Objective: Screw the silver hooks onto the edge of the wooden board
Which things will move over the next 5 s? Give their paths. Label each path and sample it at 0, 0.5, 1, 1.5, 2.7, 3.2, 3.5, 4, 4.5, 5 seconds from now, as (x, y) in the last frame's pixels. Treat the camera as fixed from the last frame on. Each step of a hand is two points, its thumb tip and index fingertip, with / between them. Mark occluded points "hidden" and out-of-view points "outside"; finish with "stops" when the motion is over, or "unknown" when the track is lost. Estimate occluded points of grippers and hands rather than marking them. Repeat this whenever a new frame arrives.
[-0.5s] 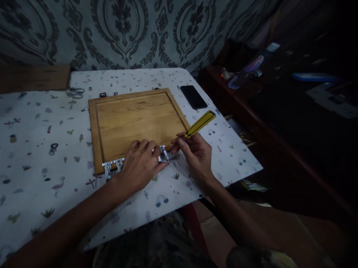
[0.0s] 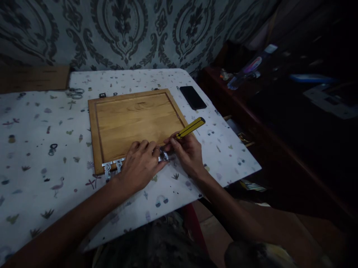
yellow-handled screwdriver: (182, 134) (177, 135) (180, 135) (185, 135) (177, 139) (186, 143) (180, 144) (178, 146) (234, 153) (241, 164)
right hand: (171, 139)/(172, 138) (166, 142)/(167, 134) (189, 123)/(179, 115) (189, 96)/(179, 128) (215, 86)/(183, 122) (225, 99)/(197, 131) (218, 98)/(196, 132) (218, 99)/(191, 135) (318, 111)/(244, 140) (297, 126)/(245, 148)

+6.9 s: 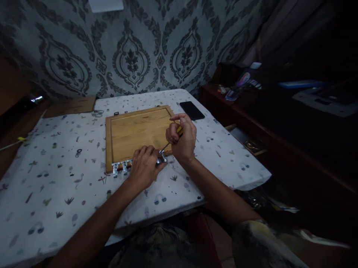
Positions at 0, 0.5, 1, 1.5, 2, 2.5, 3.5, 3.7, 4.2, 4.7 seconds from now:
yellow-handled screwdriver: (176, 135) (161, 139) (160, 138) (164, 133) (168, 133) (166, 135) (164, 137) (164, 137) (165, 137) (165, 140)
right hand: (180, 115)/(173, 121) (155, 118)/(153, 138) (155, 115)/(164, 136) (169, 108)/(166, 129) (171, 114)/(169, 128) (168, 117)/(167, 132) (165, 121)/(167, 133) (164, 124)/(164, 125) (166, 102)/(166, 128) (176, 103)/(165, 129)

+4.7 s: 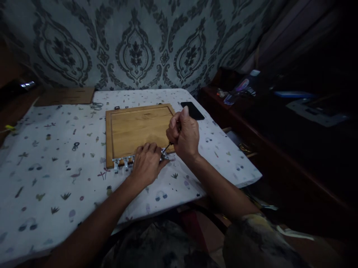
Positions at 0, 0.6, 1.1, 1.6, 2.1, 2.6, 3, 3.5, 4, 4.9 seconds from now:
yellow-handled screwdriver: (175, 138) (181, 132) (177, 134) (172, 136) (171, 136) (173, 138) (174, 138) (178, 137) (176, 138) (172, 138)
right hand: (191, 100)/(174, 127) (204, 91)/(184, 119) (197, 97)/(180, 122) (176, 104)/(168, 124) (165, 114)/(152, 115) (179, 103)/(169, 123) (181, 103)/(171, 122) (191, 100)/(180, 121) (189, 104)/(179, 123) (175, 109)/(169, 129)

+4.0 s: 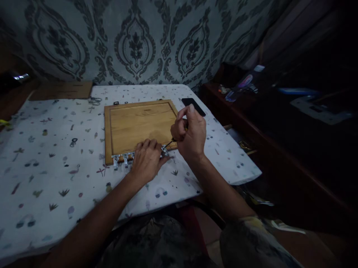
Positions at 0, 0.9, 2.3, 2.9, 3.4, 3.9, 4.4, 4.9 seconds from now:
yellow-handled screwdriver: (178, 134) (174, 135) (178, 134) (175, 133) (177, 132) (191, 135) (192, 135) (194, 136)
right hand: (193, 99)/(181, 119) (178, 104)/(171, 125) (191, 98)/(179, 119) (187, 95)/(174, 116) (199, 95)/(182, 115) (217, 104)/(203, 119) (218, 110)/(202, 122) (219, 110)/(204, 122)

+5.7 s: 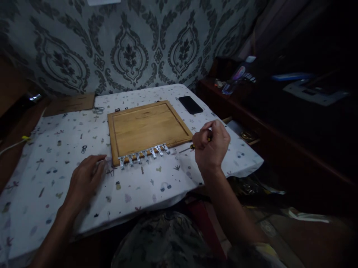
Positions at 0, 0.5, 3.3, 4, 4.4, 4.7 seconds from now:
yellow-handled screwdriver: (196, 145) (196, 157) (205, 157) stops
silver hook: (98, 112) (98, 112) (98, 112) (96, 110) (94, 108) (106, 118)
left hand: (104, 162)/(106, 158) (105, 171)/(107, 166) (96, 116)/(94, 113) (96, 114)/(95, 111) (95, 109)/(94, 105) (107, 122)/(108, 120)
right hand: (215, 117)/(205, 130) (210, 140)/(199, 150) (182, 155)/(181, 159) (181, 154)/(181, 159) (181, 154)/(181, 159) (180, 152)/(182, 157)

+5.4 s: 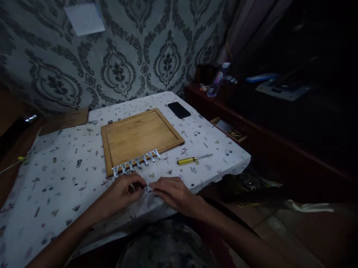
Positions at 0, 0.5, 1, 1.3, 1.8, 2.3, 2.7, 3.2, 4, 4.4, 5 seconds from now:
silver hook: (147, 188) (158, 165) (164, 148) stops
left hand: (143, 190)/(147, 189) (155, 165)/(153, 166) (151, 145)/(156, 146) (152, 147)/(160, 148) (151, 150)/(161, 152) (151, 151)/(161, 152) (152, 151)/(162, 152) (150, 150)/(161, 149) (151, 151)/(161, 153) stops
right hand: (154, 193)/(148, 189) (163, 176)/(160, 175) (167, 151)/(167, 154) (165, 152)/(165, 155) (164, 152)/(166, 157) (165, 153)/(166, 158) (165, 154)/(165, 158) (164, 154)/(165, 158) (165, 153)/(165, 158) (164, 155)/(165, 157) (167, 154)/(168, 156)

